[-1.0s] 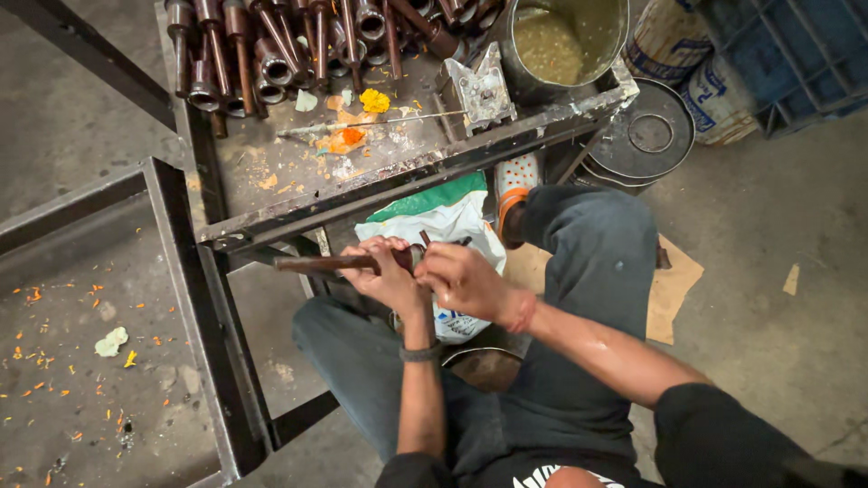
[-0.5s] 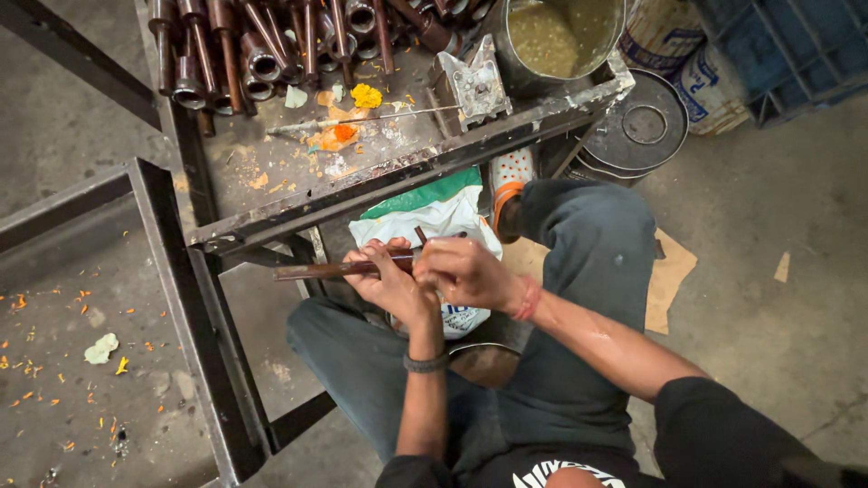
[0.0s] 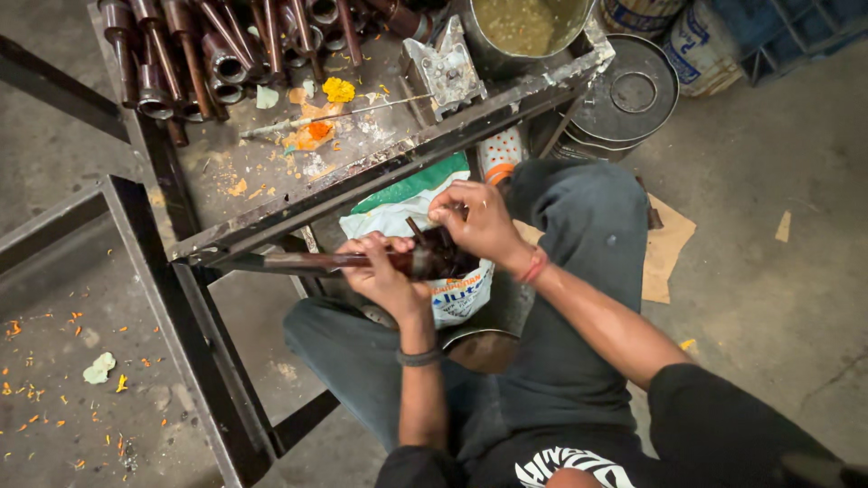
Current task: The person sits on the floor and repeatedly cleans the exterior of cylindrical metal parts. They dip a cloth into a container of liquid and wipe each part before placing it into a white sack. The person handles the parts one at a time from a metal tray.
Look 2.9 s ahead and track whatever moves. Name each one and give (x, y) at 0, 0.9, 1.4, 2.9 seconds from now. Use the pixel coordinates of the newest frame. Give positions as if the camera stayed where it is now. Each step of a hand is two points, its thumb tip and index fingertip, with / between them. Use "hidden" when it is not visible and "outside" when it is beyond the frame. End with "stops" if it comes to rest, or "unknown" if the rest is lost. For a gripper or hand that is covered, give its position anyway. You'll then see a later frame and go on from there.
small wiping cloth: (437, 217) (368, 180) hidden hidden
left hand: (370, 236)/(365, 249) (425, 235)/(428, 243) (368, 320)/(337, 305) (68, 302)/outside
right hand: (437, 213)/(435, 210) (394, 180)/(389, 172) (478, 168)/(366, 183) (306, 98)/(306, 83)

